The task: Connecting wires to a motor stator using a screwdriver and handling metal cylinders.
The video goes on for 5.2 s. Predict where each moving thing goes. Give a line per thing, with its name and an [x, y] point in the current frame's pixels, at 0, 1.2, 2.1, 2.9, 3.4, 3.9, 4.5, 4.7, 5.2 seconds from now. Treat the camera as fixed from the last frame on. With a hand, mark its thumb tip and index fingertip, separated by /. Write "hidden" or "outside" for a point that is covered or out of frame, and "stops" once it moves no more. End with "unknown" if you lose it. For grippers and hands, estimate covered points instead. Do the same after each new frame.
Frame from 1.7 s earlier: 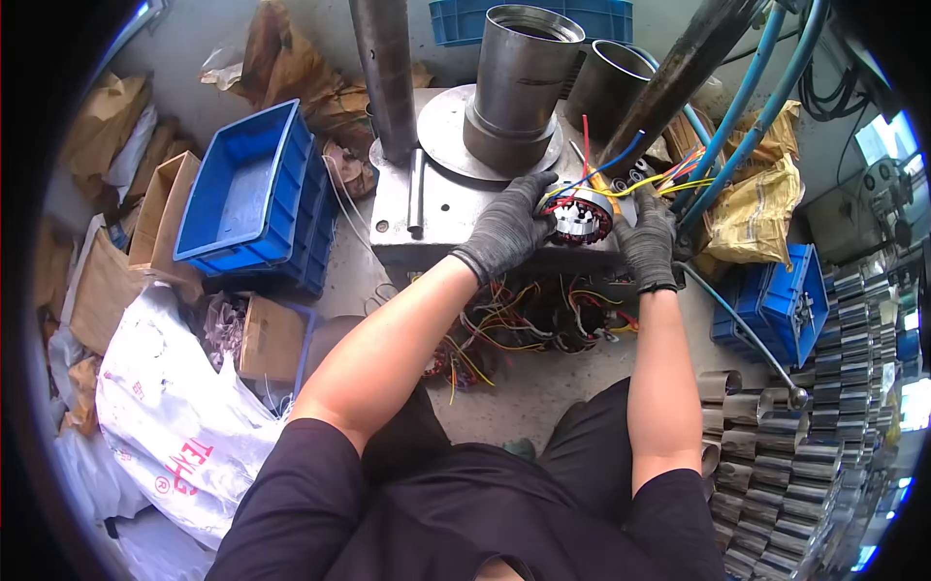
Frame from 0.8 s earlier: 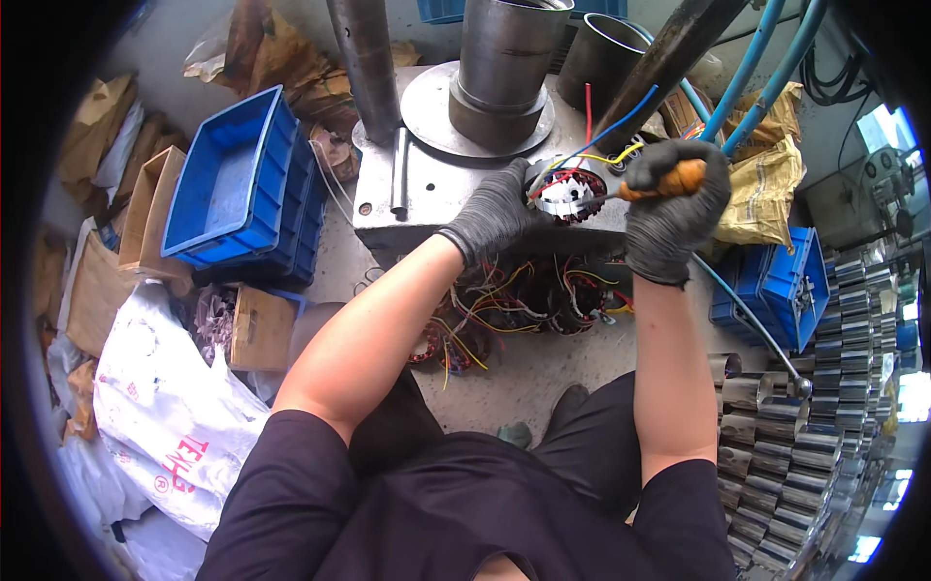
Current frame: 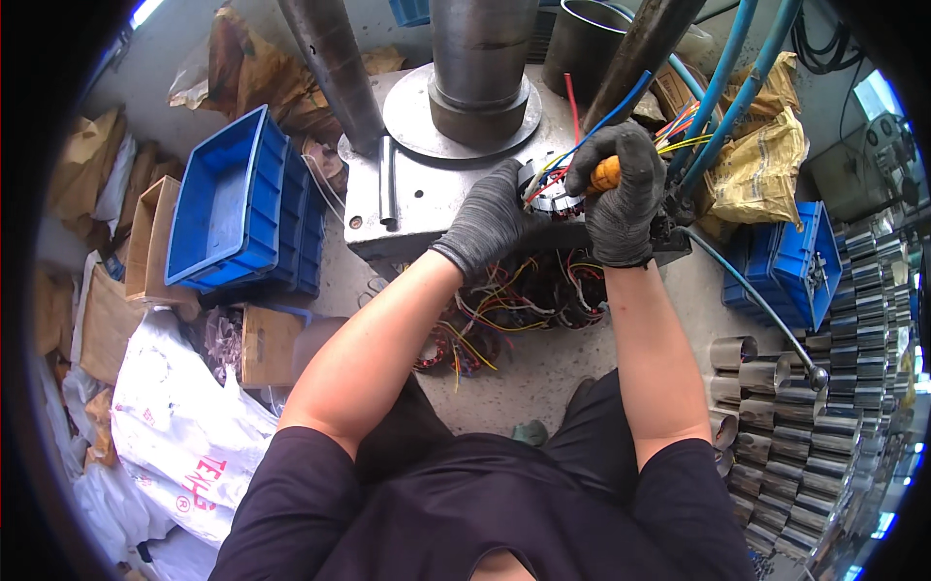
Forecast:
orange-handled screwdriver: [599, 177] [599, 186] [607, 185] [609, 186] [595, 193] [627, 195] [604, 201] [617, 195] [647, 206]
left hand: [545, 214]/[525, 182] [551, 211]/[523, 186] [554, 212]/[526, 184] [552, 213]/[528, 183] [551, 214]/[525, 185] [551, 216]/[524, 184] [555, 233]/[536, 216] [555, 206]/[527, 161] [562, 206]/[545, 185]
right hand: [636, 136]/[606, 152] [623, 148]/[599, 156] [629, 149]/[607, 157] [634, 149]/[605, 154] [610, 158]/[589, 163] [666, 148]/[635, 166] [582, 207]/[600, 164] [594, 207]/[600, 166] [702, 170]/[660, 174]

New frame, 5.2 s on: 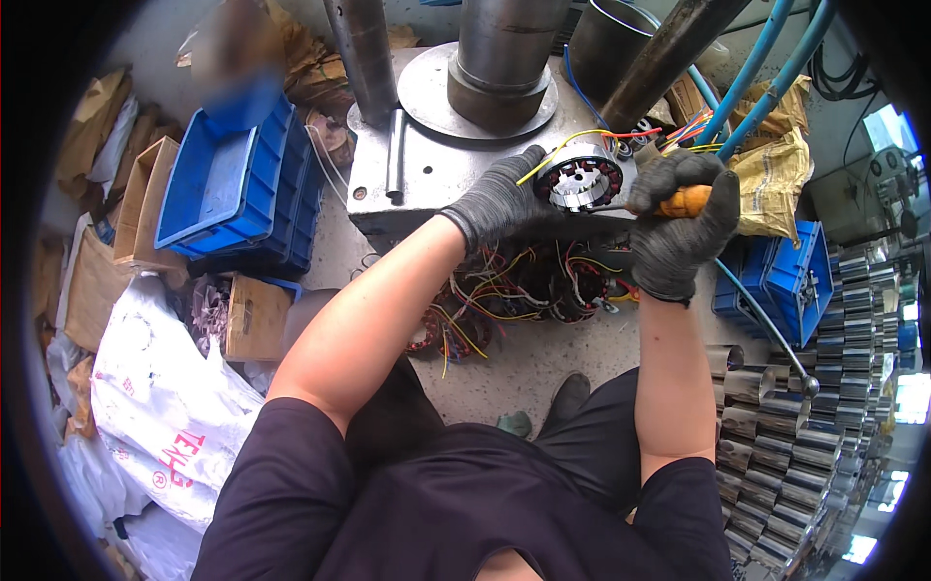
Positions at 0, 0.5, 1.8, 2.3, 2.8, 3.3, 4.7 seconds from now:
orange-handled screwdriver: [669, 203] [654, 187] [632, 185] [641, 187] [637, 181] [629, 176] [615, 231]
left hand: [576, 197]/[560, 175] [580, 214]/[559, 168] [578, 208]/[560, 166] [576, 205]/[556, 169] [582, 201]/[563, 159] [577, 202]/[559, 160] [566, 199]/[549, 151]
right hand: [725, 176]/[683, 174] [679, 159]/[648, 168] [665, 162]/[635, 171] [665, 155]/[639, 158] [671, 151]/[640, 156] [654, 142]/[629, 158] [631, 258]/[632, 226]

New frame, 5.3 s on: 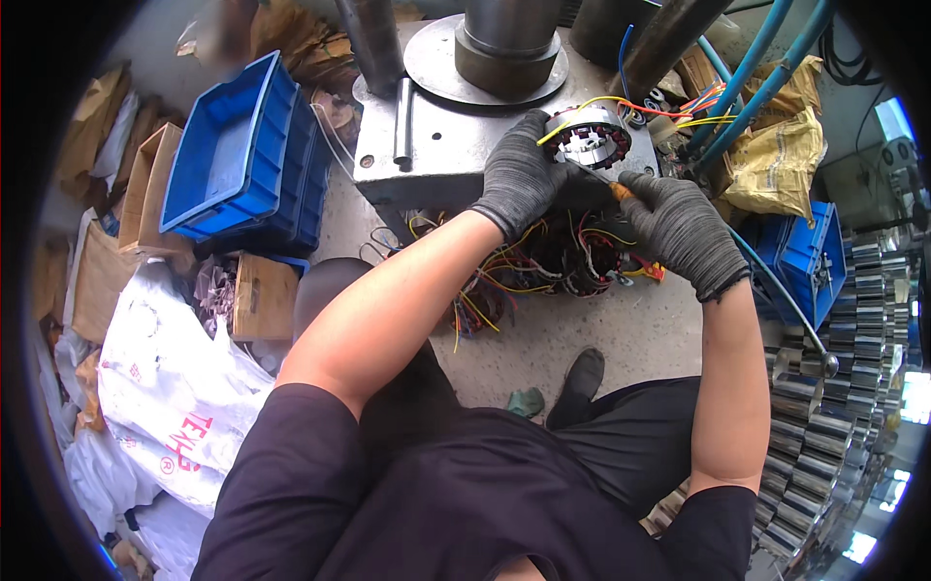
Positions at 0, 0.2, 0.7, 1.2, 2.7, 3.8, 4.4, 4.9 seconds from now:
motor stator with colored wires: [588, 139] [585, 141] [590, 138] [587, 135] [592, 135] [576, 124] [572, 133] [576, 133]
orange-handled screwdriver: [617, 189] [614, 186] [580, 169] [582, 168] [616, 181] [618, 135] stops
right hand: [628, 201]/[627, 182] [623, 193]/[622, 176] [592, 180]/[594, 182] [597, 180]/[601, 182] [617, 187]/[618, 172] [649, 131]/[657, 123] [695, 107]/[652, 117] [673, 95]/[640, 110]

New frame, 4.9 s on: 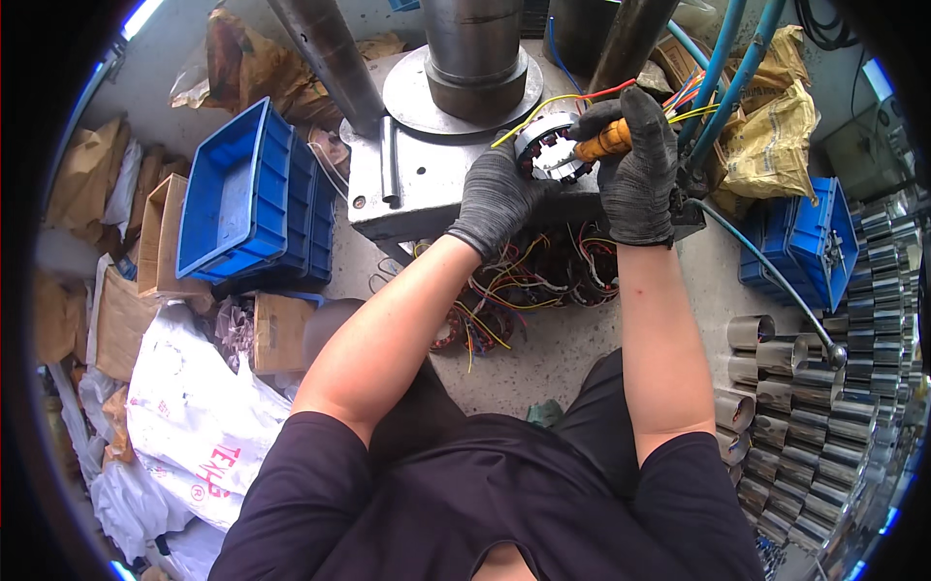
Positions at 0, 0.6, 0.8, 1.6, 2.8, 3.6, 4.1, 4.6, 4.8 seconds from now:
motor stator with colored wires: [556, 148] [554, 148] [555, 149] [558, 150] [559, 153] [622, 216] [623, 197] stops
orange-handled screwdriver: [591, 148] [619, 151] [625, 146] [611, 156] [661, 205] [688, 264] [678, 279] [652, 302] [642, 301]
left hand: [559, 182]/[534, 139] [558, 181]/[527, 146] [554, 180]/[524, 144] [559, 182]/[529, 144] [552, 186]/[527, 143] [623, 258]/[590, 137] [603, 213]/[581, 163] [603, 207]/[592, 160] [617, 231]/[592, 152]
right hand: [638, 98]/[609, 118] [661, 112]/[630, 129] [654, 110]/[624, 127] [649, 118]/[622, 135] [648, 162]/[649, 152] [627, 270]/[660, 221] [640, 257]/[652, 228] [673, 229]/[637, 212] [669, 244]/[630, 219]

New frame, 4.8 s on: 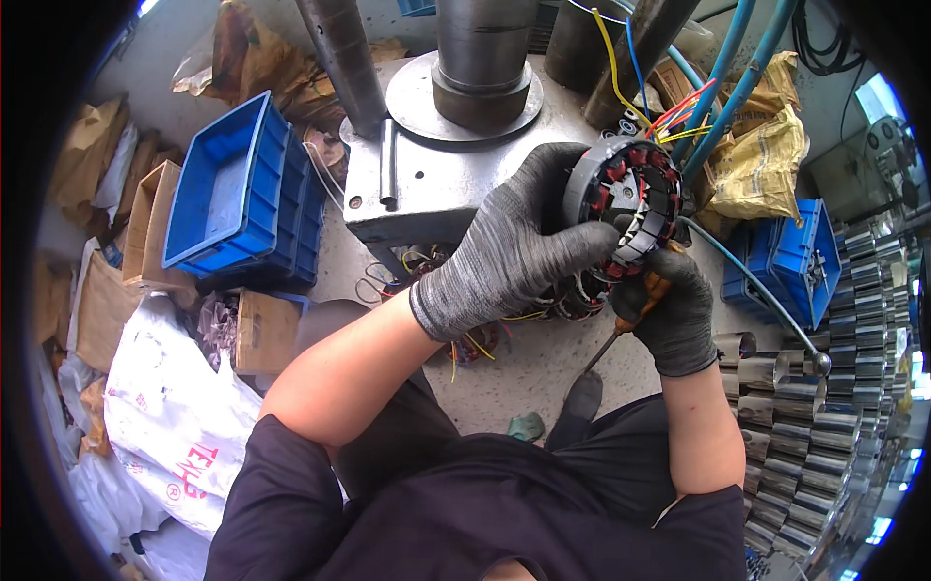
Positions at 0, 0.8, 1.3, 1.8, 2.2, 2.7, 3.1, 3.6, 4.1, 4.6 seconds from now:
motor stator with colored wires: [623, 208] [552, 149] [490, 144] [531, 180] [580, 228] [590, 236] [602, 237] [592, 249] [598, 244] [581, 251]
orange-handled screwdriver: [636, 309] [657, 199] [568, 141] stops
left hand: [622, 237]/[596, 164] [504, 152]/[523, 143] [499, 163]/[547, 179] [533, 191]/[566, 222] [528, 188]/[548, 203] [573, 214]/[581, 208] [574, 204]/[580, 194] [582, 258]/[605, 216] [588, 255]/[593, 189] [572, 244]/[579, 213]
right hand: [664, 255]/[626, 231] [713, 165]/[689, 166] [578, 183]/[577, 155] [610, 185]/[559, 161] [638, 220]/[607, 184] [642, 232]/[600, 200] [659, 219]/[608, 201] [604, 257]/[572, 228] [618, 273]/[586, 215] [581, 293]/[565, 218]

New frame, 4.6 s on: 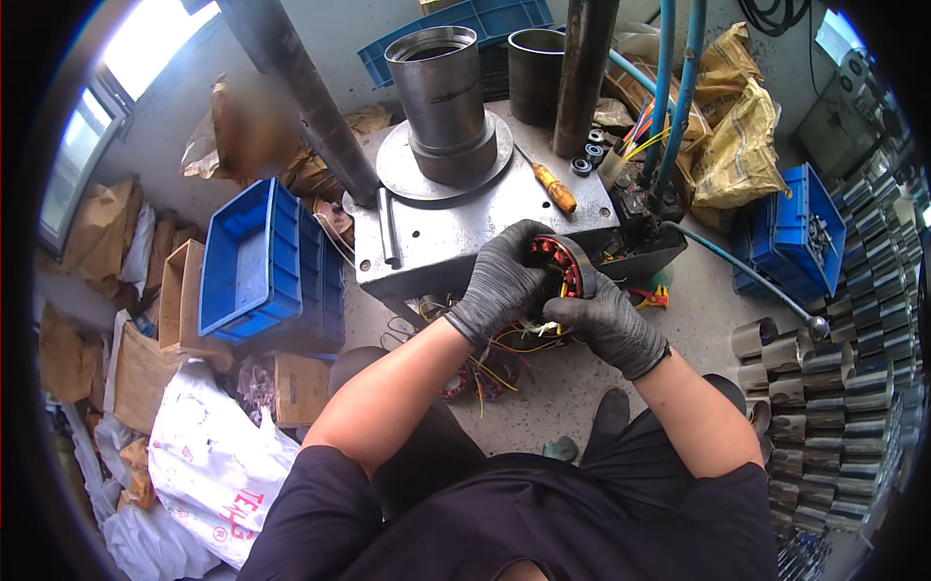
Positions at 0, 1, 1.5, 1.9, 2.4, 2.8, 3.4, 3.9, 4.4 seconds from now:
motor stator with colored wires: [559, 276] [632, 270] [441, 8] [427, 29] [428, 30] [433, 28] [436, 29] stops
left hand: [554, 271]/[555, 241] [550, 324]/[609, 253] [432, 44]/[430, 24] [423, 56]/[411, 40] [432, 58]/[413, 44] [432, 54]/[409, 35] [434, 56]/[414, 37] [431, 76]/[407, 60] [441, 61]/[416, 53]
right hand: [555, 313]/[539, 249] [669, 239]/[571, 213] [694, 162]/[635, 162] [694, 179]/[646, 181] [635, 202]/[598, 200] [596, 235]/[565, 225] [577, 261]/[554, 241] [566, 283]/[549, 264] [576, 305]/[563, 275]

